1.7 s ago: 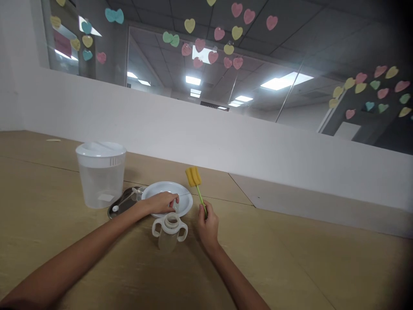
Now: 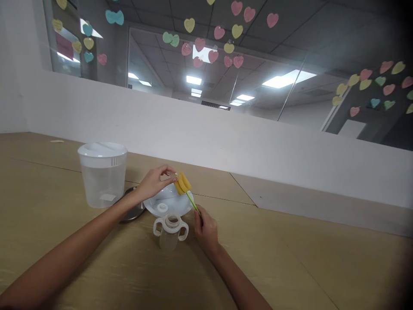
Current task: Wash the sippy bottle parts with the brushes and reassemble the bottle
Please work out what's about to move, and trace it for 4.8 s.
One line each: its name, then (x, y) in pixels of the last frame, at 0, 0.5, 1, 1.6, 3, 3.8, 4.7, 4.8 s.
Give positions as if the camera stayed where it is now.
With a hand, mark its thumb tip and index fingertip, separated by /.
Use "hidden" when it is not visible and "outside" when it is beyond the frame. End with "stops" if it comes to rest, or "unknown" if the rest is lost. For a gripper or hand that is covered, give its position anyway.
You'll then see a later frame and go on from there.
yellow sponge brush with green handle: (188, 194) (187, 191) (187, 192) (187, 193) (187, 199) (196, 187) (207, 185) (205, 185)
white screw collar ring: (163, 208) (163, 208) (163, 208) hidden (178, 186) (167, 179) (131, 206) (129, 206)
clear silicone nipple: (174, 178) (139, 189) hidden hidden (131, 209) (131, 209) hidden hidden
left hand: (177, 177)/(175, 174) (143, 192)/(136, 190) unknown
right hand: (196, 213)/(192, 206) (196, 212)/(192, 205) (196, 212)/(192, 205) (196, 212)/(192, 205) (195, 216)/(190, 209) (199, 207)/(195, 201) (208, 201)/(206, 200) (207, 201)/(205, 200)

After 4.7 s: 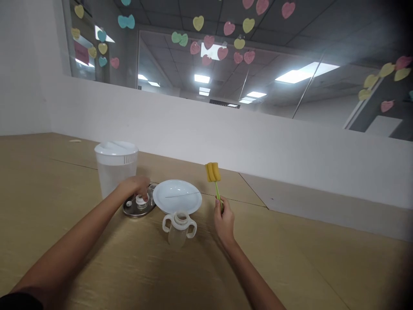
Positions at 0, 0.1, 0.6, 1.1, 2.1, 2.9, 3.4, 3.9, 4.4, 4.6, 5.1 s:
yellow sponge brush with green handle: (216, 184) (214, 184) (214, 184) (216, 184) (195, 193) (192, 197) (186, 201) (191, 201) (201, 194) (204, 193) (227, 195)
clear sippy bottle with two handles: (179, 230) (179, 230) (179, 230) (178, 227) (164, 176) (175, 178) (176, 185) (174, 185) (172, 182) (171, 181) (164, 173)
left hand: (145, 201)/(142, 198) (145, 204)/(142, 200) (179, 204)/(181, 195) (173, 233)/(190, 219) (170, 182)/(182, 168) (175, 186)/(186, 178) (175, 191)/(187, 181) (175, 194)/(188, 183) (174, 187)/(186, 176) (173, 185)/(185, 174) (166, 177)/(176, 167)
right hand: (217, 201)/(215, 199) (216, 201)/(214, 200) (216, 201)/(213, 200) (217, 201)/(213, 199) (208, 211)/(202, 204) (203, 213)/(200, 206) (194, 227)/(188, 223) (200, 224)/(197, 215) (217, 206)/(213, 203) (224, 201)/(221, 201) (247, 200)/(247, 206)

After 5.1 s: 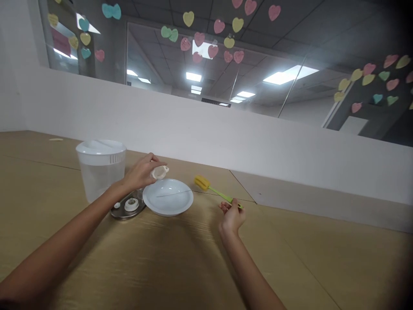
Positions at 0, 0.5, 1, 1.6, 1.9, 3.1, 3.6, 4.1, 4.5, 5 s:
yellow sponge brush with green handle: (216, 192) (208, 201) (194, 206) (193, 205) (193, 210) stops
clear sippy bottle with two handles: (154, 172) (162, 176) (177, 219) (174, 224) stops
thin wire straw brush: (173, 194) (173, 194) (173, 194) (173, 194) (172, 192) (167, 184) (175, 171) (176, 172) (176, 174) (170, 176)
weighted straw with clear disc: hidden hidden (126, 197) (126, 197) (125, 197) (121, 195) (160, 175) (163, 173) (163, 176) (166, 180)
left hand: (156, 176)/(167, 166) (167, 182)/(173, 167) (179, 224)/(192, 194) (174, 229)/(188, 216) (170, 228)/(185, 200) (128, 193)/(132, 189) (160, 176)/(162, 177) (164, 177)/(164, 178) (163, 178)/(162, 181) (166, 180)/(166, 186)
right hand: (236, 196)/(236, 202) (224, 203)/(225, 204) (202, 217)/(199, 214) (201, 210)/(197, 211) (197, 199)/(195, 193) (176, 169)/(172, 177) (197, 170)/(187, 177) (194, 169)/(184, 177) (194, 171)/(184, 179) (177, 173)/(172, 181)

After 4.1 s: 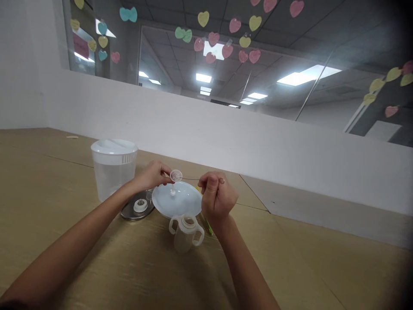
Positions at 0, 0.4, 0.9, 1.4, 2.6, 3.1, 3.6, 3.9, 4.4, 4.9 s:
thin wire straw brush: (193, 179) (193, 181) (184, 183) hidden (214, 171) (189, 192) (179, 203) stops
weighted straw with clear disc: (176, 178) (176, 181) (179, 185) (183, 180) (177, 203) (176, 188) (194, 181) (199, 192) (200, 193) (189, 233)
left hand: (175, 181)/(175, 182) (173, 182)/(173, 184) (177, 184)/(176, 190) (183, 182)/(185, 182) (175, 201)/(177, 204) (178, 185)/(177, 189) (195, 187)/(198, 189) (200, 198)/(200, 200) (200, 200)/(201, 203) (145, 204)/(145, 201)
right hand: (212, 177)/(199, 184) (212, 179)/(199, 187) (192, 179)/(185, 187) (189, 174)/(184, 182) (228, 158)/(220, 168) (198, 182)/(196, 185) (208, 163)/(199, 168) (196, 196)/(196, 189) (197, 196)/(198, 192) (182, 227)/(189, 211)

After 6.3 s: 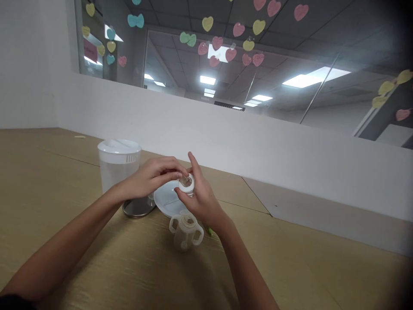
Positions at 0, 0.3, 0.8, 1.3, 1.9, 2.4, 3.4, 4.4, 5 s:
white screw collar ring: (187, 183) (188, 183) (193, 186) (184, 200) (187, 218) (186, 220) (183, 218) hidden (185, 219)
clear silicone nipple: (187, 181) (188, 180) (194, 182) (185, 191) (190, 206) hidden hidden hidden hidden
weighted straw with clear disc: (186, 232) (186, 232) (186, 232) (186, 232) (185, 241) hidden hidden hidden (179, 240)
left hand: (182, 173)/(187, 177) (184, 174)/(190, 177) (190, 184)/(197, 182) (182, 231)/(178, 198) (184, 234)/(181, 202) (182, 232)/(184, 212) (179, 233)/(180, 216) (181, 234)/(179, 218) (149, 184)/(152, 178)
right hand: (177, 188)/(189, 152) (180, 185)/(190, 154) (185, 184)/(187, 175) (177, 193)/(184, 199) (189, 214)/(186, 207) (188, 211)/(190, 211) (179, 226)/(180, 206) (179, 218)/(181, 206) (175, 205)/(186, 203)

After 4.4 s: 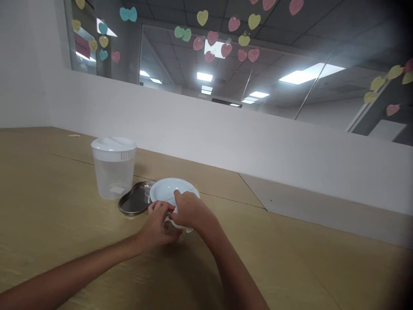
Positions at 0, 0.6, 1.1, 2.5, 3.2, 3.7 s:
clear bottle cap: (146, 189) (146, 189) (143, 188) (181, 205) stops
left hand: (177, 229)/(175, 214) (145, 181)/(148, 175) (145, 188)/(145, 185) (181, 230)/(183, 210) stops
right hand: (174, 213)/(176, 202) (170, 201)/(181, 198) (177, 197)/(185, 194) (186, 223)/(179, 203) stops

